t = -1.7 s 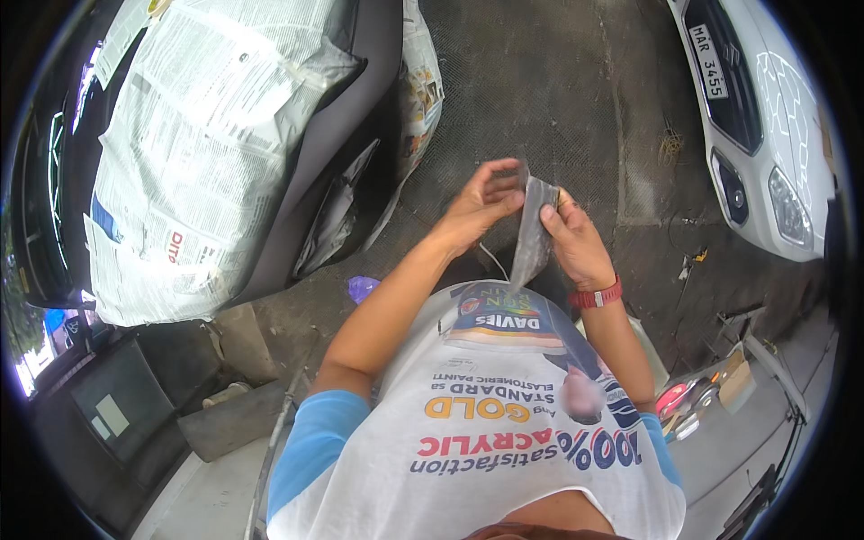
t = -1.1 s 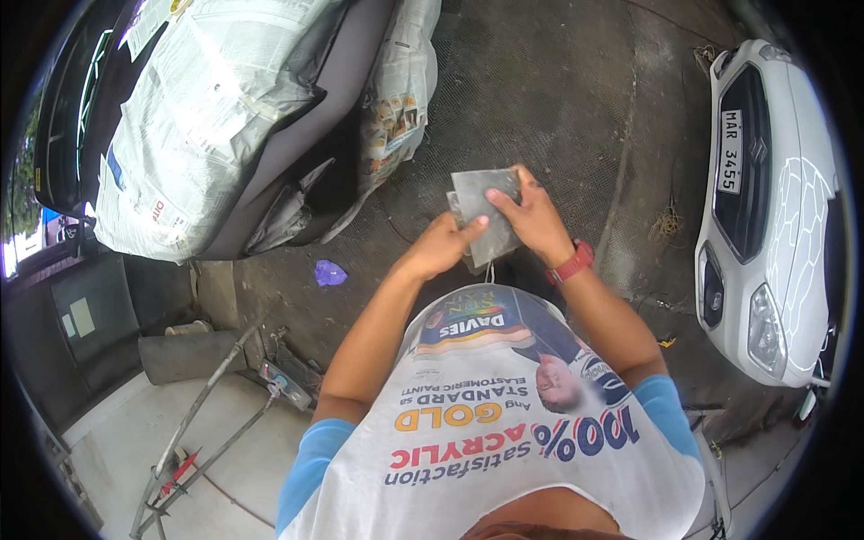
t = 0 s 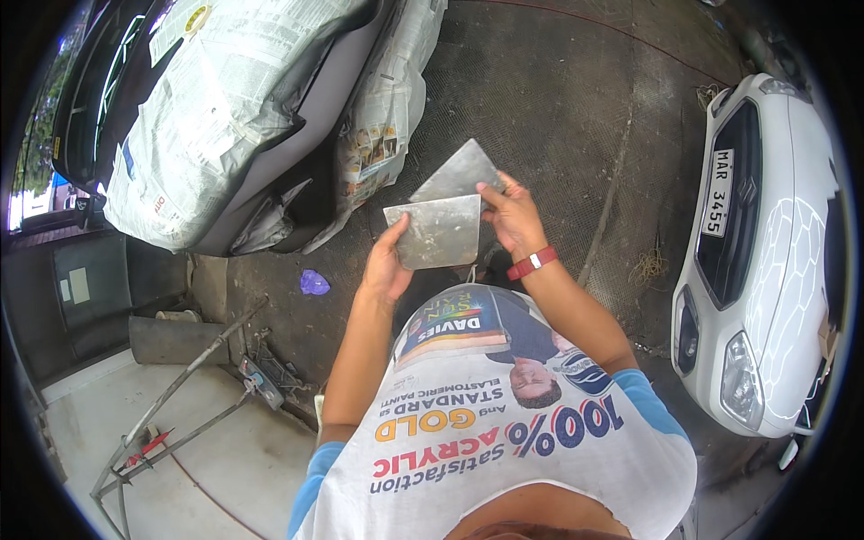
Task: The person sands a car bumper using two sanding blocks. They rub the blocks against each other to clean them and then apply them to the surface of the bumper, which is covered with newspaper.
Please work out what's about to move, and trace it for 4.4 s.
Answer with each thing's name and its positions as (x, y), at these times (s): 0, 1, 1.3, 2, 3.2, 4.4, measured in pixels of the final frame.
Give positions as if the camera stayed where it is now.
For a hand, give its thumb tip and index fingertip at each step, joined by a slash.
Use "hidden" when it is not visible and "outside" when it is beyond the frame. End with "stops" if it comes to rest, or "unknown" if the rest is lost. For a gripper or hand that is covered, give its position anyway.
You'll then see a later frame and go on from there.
flat metal putty scraper: (460, 177) (495, 170) (488, 172) (463, 225) (315, 392) (308, 356)
flat metal putty scraper: (436, 232) (437, 198) (436, 213) (408, 230) (320, 389) (299, 392)
left hand: (401, 212)/(424, 207) (436, 216)/(423, 180) (437, 225)/(446, 224) (411, 247)/(411, 235) (328, 395)/(336, 387) (303, 400)/(310, 390)
right hand: (479, 184)/(475, 173) (502, 155)/(512, 146) (490, 153)/(498, 147) (467, 207)/(454, 212) (306, 387)/(304, 370) (295, 350)/(303, 336)

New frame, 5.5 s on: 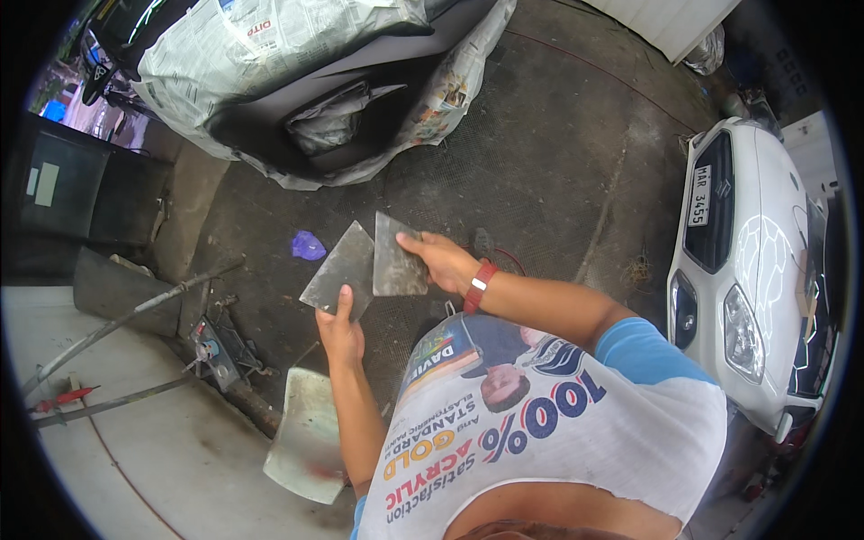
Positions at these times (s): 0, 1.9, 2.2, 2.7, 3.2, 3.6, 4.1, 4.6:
flat metal putty scraper: (398, 256) (380, 223) (367, 295) (337, 282) (356, 274) (346, 293) (350, 281) (347, 292)
flat metal putty scraper: (342, 273) (355, 270) (403, 325) (311, 315) (356, 335) (324, 343) (308, 321) (336, 318)
left hand: (347, 287)/(341, 271) (362, 269)/(362, 261) (390, 303)/(390, 288) (311, 318)/(313, 317) (344, 337)/(339, 328) (306, 343)/(304, 335) (314, 329)/(301, 317) (336, 312)/(347, 297)
right hand: (393, 236)/(386, 244) (370, 204)/(380, 188) (364, 290)/(357, 264) (356, 286)/(337, 279) (359, 274)/(357, 271) (350, 299)/(361, 292) (344, 269)/(340, 245) (343, 275)/(341, 258)

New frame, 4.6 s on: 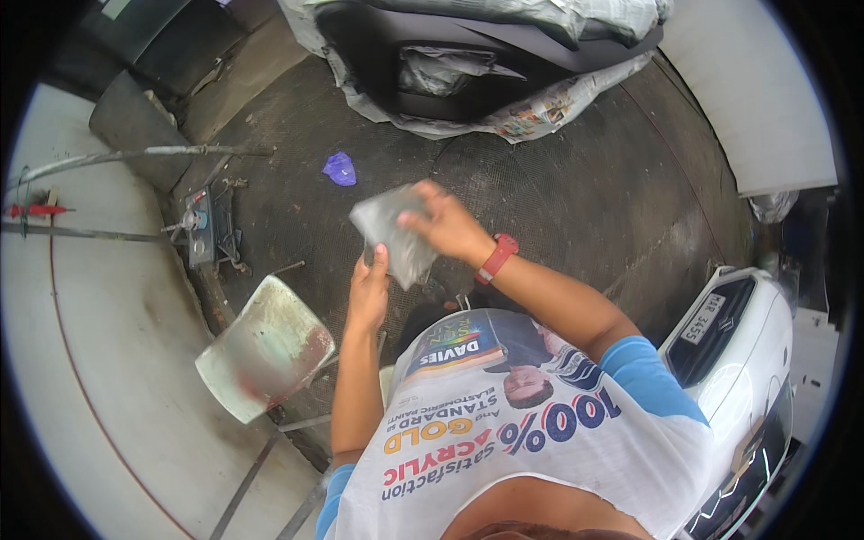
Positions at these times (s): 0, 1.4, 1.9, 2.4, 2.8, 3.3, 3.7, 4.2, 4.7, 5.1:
flat metal putty scraper: (397, 232) (453, 152) (465, 156) (451, 235) (444, 243) (400, 355) (425, 290) (383, 328) (426, 268) (446, 209)
flat metal putty scraper: (370, 251) (420, 181) (429, 188) (389, 218) (402, 295) (366, 306) (388, 322) (352, 336) (371, 293) (418, 253)
left hand: (378, 245)/(388, 237) (433, 187)/(419, 186) (443, 198)/(430, 198) (423, 234)/(396, 218) (407, 305)/(412, 300) (388, 332)/(370, 296) (393, 337)/(399, 320) (375, 340)/(388, 326) (383, 306)/(358, 282) (434, 257)/(418, 243)
right hand: (404, 215)/(408, 197) (457, 133)/(453, 136) (467, 144)/(467, 142) (454, 208)/(429, 205) (444, 236)/(440, 231) (397, 340)/(391, 308) (425, 277)/(418, 272) (381, 316)/(382, 290) (431, 254)/(412, 250) (449, 192)/(451, 182)

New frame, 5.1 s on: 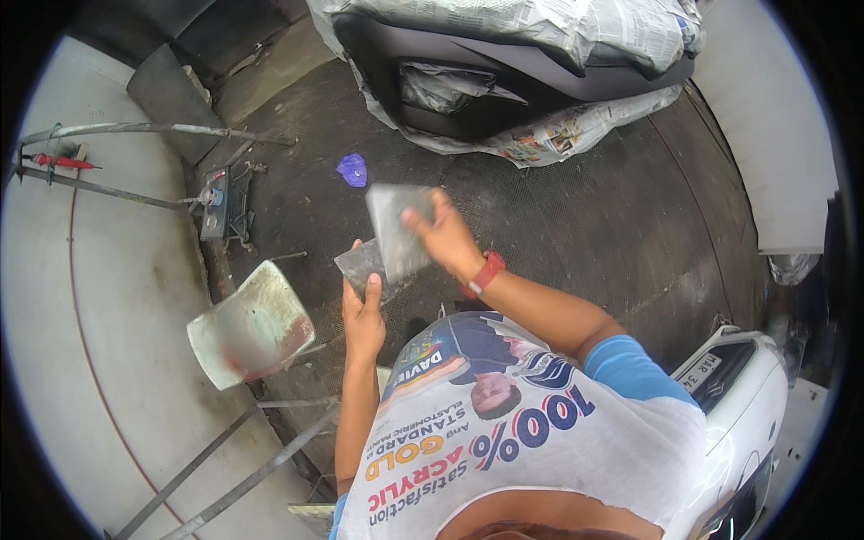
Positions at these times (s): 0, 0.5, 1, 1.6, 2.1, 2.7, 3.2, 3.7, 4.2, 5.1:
flat metal putty scraper: (400, 229) (401, 209) (331, 216) (265, 225) (237, 230) (233, 197) (301, 218) (336, 210) (358, 204) hidden
flat metal putty scraper: (362, 267) (393, 277) (325, 265) (291, 258) (241, 257) (226, 237) (223, 239) (310, 211) (290, 223) (256, 245)
left hand: (372, 274)/(367, 257) (387, 278)/(386, 271) (339, 279)/(331, 278) (277, 261)/(279, 255) (225, 257)/(228, 251) (215, 235)/(215, 231) (214, 245)/(214, 240) (309, 218)/(326, 224) (344, 208)/(355, 219) (261, 251)/(248, 248)
right hand: (403, 214)/(412, 203) (405, 196)/(409, 183) (368, 269)/(327, 269) (274, 236)/(287, 241) (240, 244)/(256, 244) (231, 206)/(249, 214) (299, 206)/(303, 192) (343, 192)/(344, 180) (362, 183)/(358, 169) (322, 218)/(300, 207)

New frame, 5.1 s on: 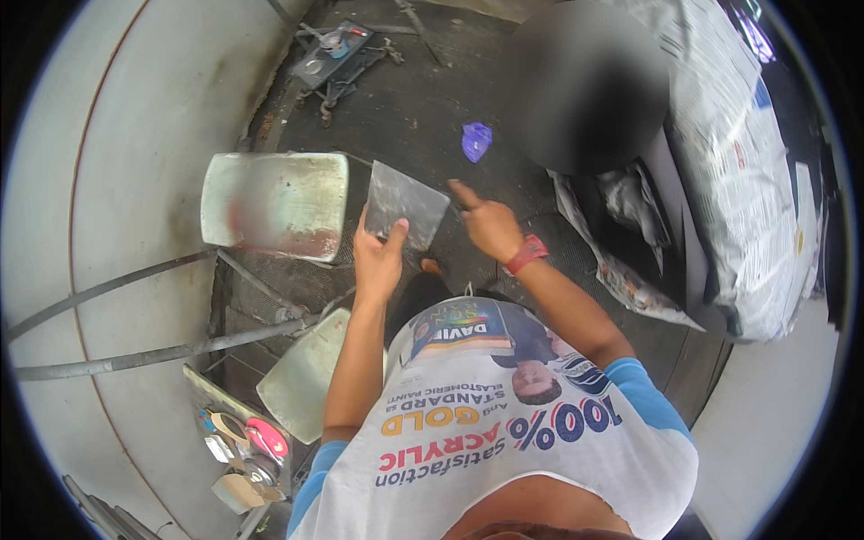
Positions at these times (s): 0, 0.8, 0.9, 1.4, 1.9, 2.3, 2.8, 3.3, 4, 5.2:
flat metal putty scraper: hidden (357, 154) (353, 142) (417, 1) outside outside (333, 13) (320, 38) (297, 93) (307, 57)
flat metal putty scraper: (404, 207) (274, 166) (297, 147) (358, 68) (371, 17) (325, 7) (301, 27) (298, 43) (311, 86) (323, 47)
long putty mixing stick: (315, 32) (315, 32) (315, 32) (315, 32) (315, 32) (315, 32) (315, 32) (315, 32) (320, 31) (331, 6)
left hand: (408, 222)/(389, 198) (267, 170)/(250, 158) (288, 154)/(288, 144) (353, 71)/(353, 71) (362, 20)/(352, 17) (313, 8)/(305, 11) (293, 24)/(289, 29) (291, 46)/(298, 49) (301, 86)/(309, 93) (318, 49)/(319, 54)
right hand: (472, 223)/(460, 190) (359, 135)/(353, 124) (358, 128)/(354, 121) outside (397, 9)/(400, 21) outside (345, 17)/(330, 13) (309, 40)/(314, 45) (321, 37)/(320, 36) outside

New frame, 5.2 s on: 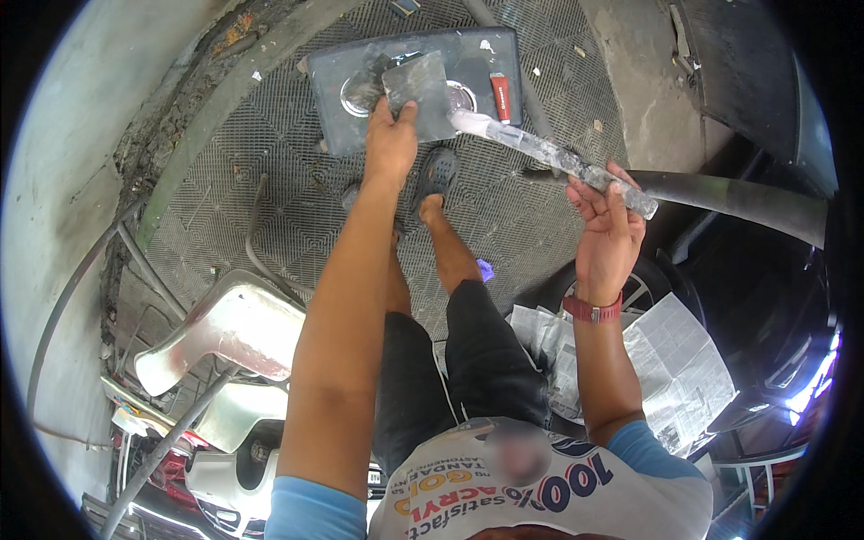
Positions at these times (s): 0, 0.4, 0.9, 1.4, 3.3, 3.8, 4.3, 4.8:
flat metal putty scraper: (370, 86) (370, 88) (368, 91) (370, 89) (369, 138) (369, 138) (374, 134) (381, 132)
flat metal putty scraper: (420, 97) (424, 102) (422, 106) (424, 106) (424, 170) (426, 170) (431, 170) (434, 170)
long putty mixing stick: (553, 157) (553, 153) (551, 152) (544, 150) (489, 77) stops
small red hardener tube: (501, 97) (501, 97) (501, 97) (501, 97) (480, 178) stops
left hand: (407, 104)/(399, 96) (412, 105)/(409, 96) (410, 110)/(406, 102) (414, 110)/(411, 100) (409, 172)/(414, 158) (415, 173)/(418, 157) (416, 171)/(419, 157) (421, 169)/(425, 154)
right hand: (620, 184)/(609, 164) (612, 176)/(602, 159) (596, 166)/(589, 153) (570, 160)/(566, 146) (488, 177)/(476, 175) (480, 184)/(483, 177) stops

